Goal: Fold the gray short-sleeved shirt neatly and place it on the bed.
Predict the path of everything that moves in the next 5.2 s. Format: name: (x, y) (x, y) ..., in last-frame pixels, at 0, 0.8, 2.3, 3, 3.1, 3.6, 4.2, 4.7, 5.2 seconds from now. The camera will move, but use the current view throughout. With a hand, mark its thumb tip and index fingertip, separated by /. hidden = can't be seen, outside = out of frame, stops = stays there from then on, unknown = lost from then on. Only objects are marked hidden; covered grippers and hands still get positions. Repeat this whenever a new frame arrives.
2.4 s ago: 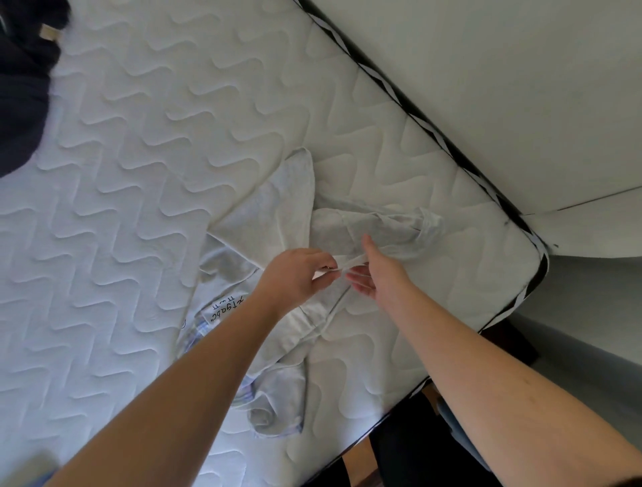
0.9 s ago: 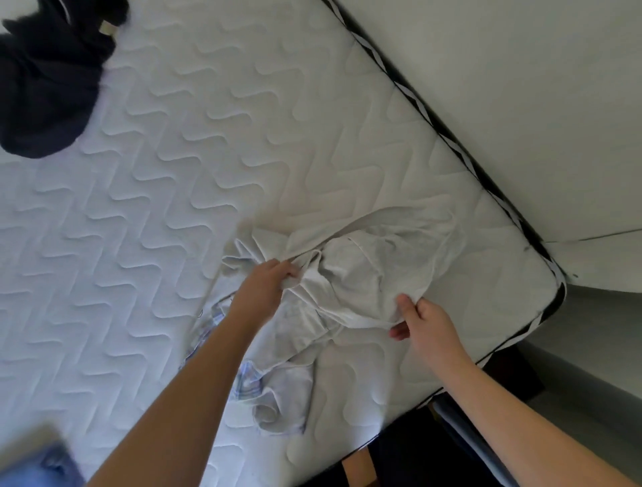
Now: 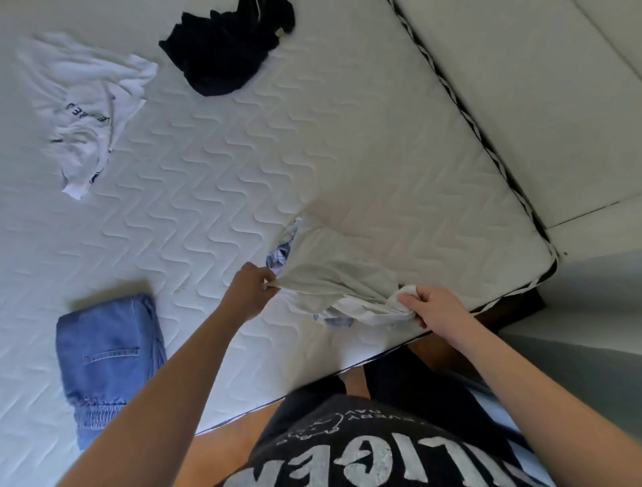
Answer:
gray short-sleeved shirt with plaid trim: (331, 276) (231, 186) (288, 261) (281, 258) (280, 256) (277, 240) (177, 3) outside (264, 172)
left hand: (277, 289)/(272, 286) outside (199, 392)/(202, 382) (167, 383)/(181, 381) (172, 369)/(181, 380) (175, 324)/(179, 325) outside outside (154, 283)/(158, 282)
right hand: (399, 295)/(412, 310) (435, 10)/(444, 41) (448, 286)/(430, 286) (422, 285)/(420, 287) (426, 281)/(426, 280) (404, 242)/(403, 244) outside outside (412, 199)/(415, 200)

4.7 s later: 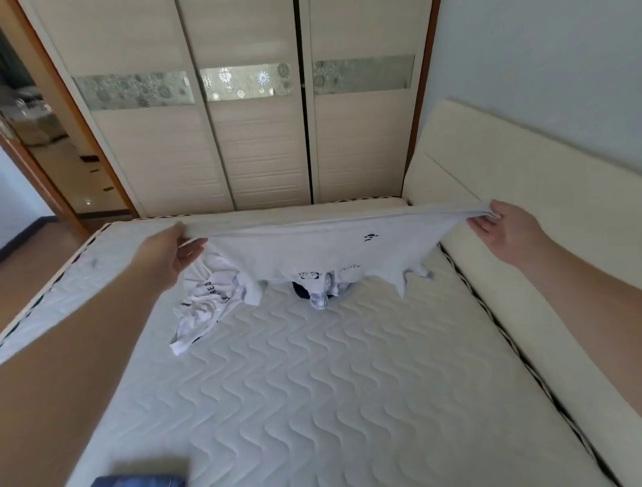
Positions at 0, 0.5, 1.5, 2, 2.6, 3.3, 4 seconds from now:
gray short-sleeved shirt with plaid trim: (331, 246) (342, 388) (351, 467) (356, 471) (355, 474) (355, 475) (347, 460)
left hand: (182, 225)/(189, 229) (215, 481)/(217, 480) outside outside outside (296, 454)/(290, 428) (292, 431)/(289, 409)
right hand: (484, 205)/(480, 205) (487, 468)/(491, 470) outside outside outside (324, 448)/(326, 422) (300, 397)/(300, 377)

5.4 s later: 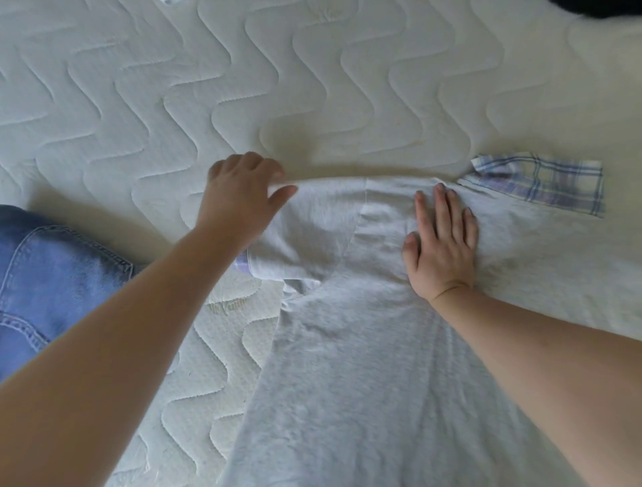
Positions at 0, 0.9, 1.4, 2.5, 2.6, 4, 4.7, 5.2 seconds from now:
gray short-sleeved shirt with plaid trim: (456, 387) (459, 378) (432, 374) (502, 409) (507, 416) (512, 424) (501, 420) (508, 424)
left hand: (292, 183)/(279, 173) (370, 182)/(365, 172) (359, 197)/(386, 169) (629, 313)/outside (625, 312)/outside (623, 313)/outside (623, 316)/outside (621, 315)/outside
right hand: (415, 234)/(425, 193) (414, 234)/(421, 195) (415, 234)/(422, 194) outside outside outside outside outside

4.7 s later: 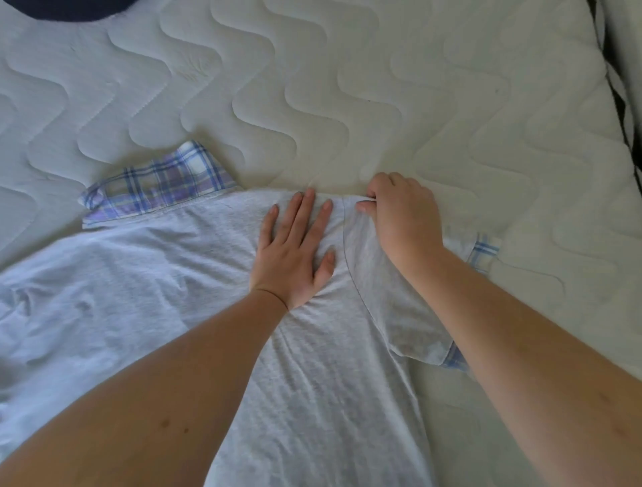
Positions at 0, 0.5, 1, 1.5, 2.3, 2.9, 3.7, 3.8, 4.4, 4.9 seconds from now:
gray short-sleeved shirt with plaid trim: (246, 422) (252, 425) (225, 450) outside (171, 441) (185, 470) (176, 458) (177, 463) (167, 481) (166, 479)
left hand: (330, 248)/(324, 201) (331, 247)/(332, 205) (299, 215)/(301, 189) (225, 287)/(240, 302) (270, 220)/(262, 212) (285, 282)/(282, 277) (320, 464)/(304, 436) (312, 463)/(307, 451) outside outside
right hand: (358, 198)/(375, 194) (443, 270)/(470, 271) (338, 339)/(323, 311) (149, 378)/(125, 330) outside/(313, 479) (311, 477)/(331, 475) outside outside outside outside

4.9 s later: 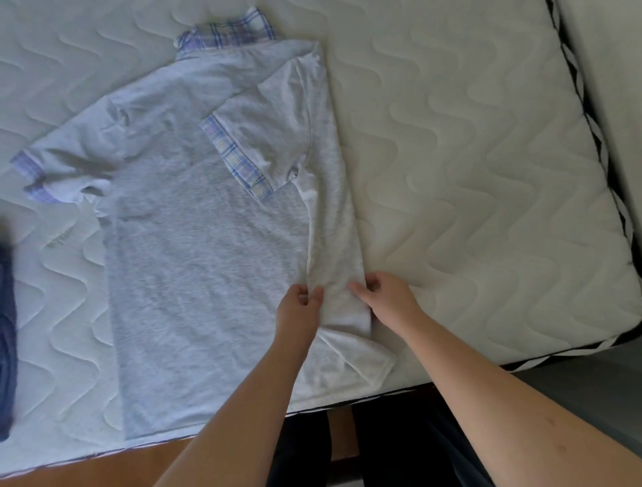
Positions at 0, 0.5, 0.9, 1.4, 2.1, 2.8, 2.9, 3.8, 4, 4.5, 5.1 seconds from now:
gray short-sleeved shirt with plaid trim: (231, 226) (226, 225) (224, 223) (226, 228) (230, 225) (228, 226) (230, 224) (230, 213) (231, 212) (237, 230) (245, 232)
left hand: (320, 282)/(317, 291) (350, 330)/(341, 326) (356, 350)/(341, 340) (356, 350)/(352, 346) (349, 359)/(339, 362) (324, 300)/(315, 291) (317, 269)/(306, 258) (303, 176)/(290, 171) (300, 183)/(290, 177) (294, 100)/(291, 110) (311, 54)/(307, 58)
right hand: (348, 284)/(361, 293) (358, 335)/(369, 333) (373, 354)/(379, 358) (372, 406)/(378, 361) (392, 398)/(395, 393) (391, 366)/(403, 359) (382, 332)/(390, 324) (340, 191)/(352, 188) (344, 186)/(350, 190) (331, 148)/(342, 146) (329, 150)/(338, 149)

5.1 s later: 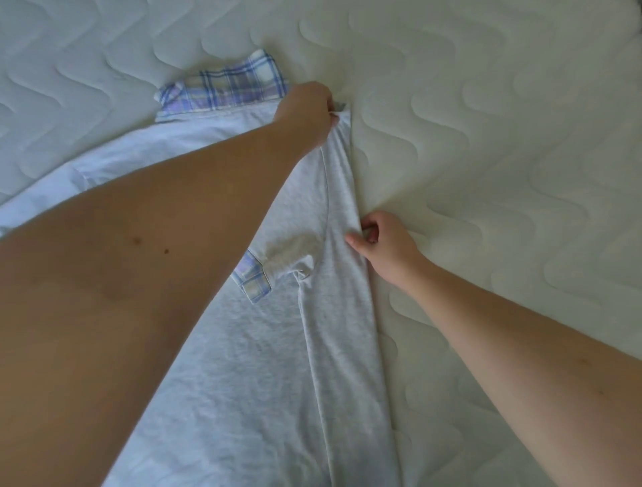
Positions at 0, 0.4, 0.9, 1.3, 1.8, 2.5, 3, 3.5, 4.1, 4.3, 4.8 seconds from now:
gray short-sleeved shirt with plaid trim: (241, 311) (241, 313) (239, 299) (224, 288) (222, 298) (222, 313) (219, 311) stops
left hand: (332, 111)/(325, 112) (345, 100)/(339, 109) (328, 166)/(322, 164) (331, 359)/(314, 356) (336, 419)/(326, 419) outside (331, 479)/(323, 475) outside (153, 417)/(152, 386) (128, 382)/(119, 348) (134, 332)/(121, 300)
right hand: (347, 234)/(358, 231) (345, 238)/(357, 235) (343, 235)/(356, 230) (350, 290)/(369, 280) (369, 443)/(379, 450) outside outside outside (223, 408)/(224, 392) (197, 375)/(200, 352) (134, 266)/(128, 257)

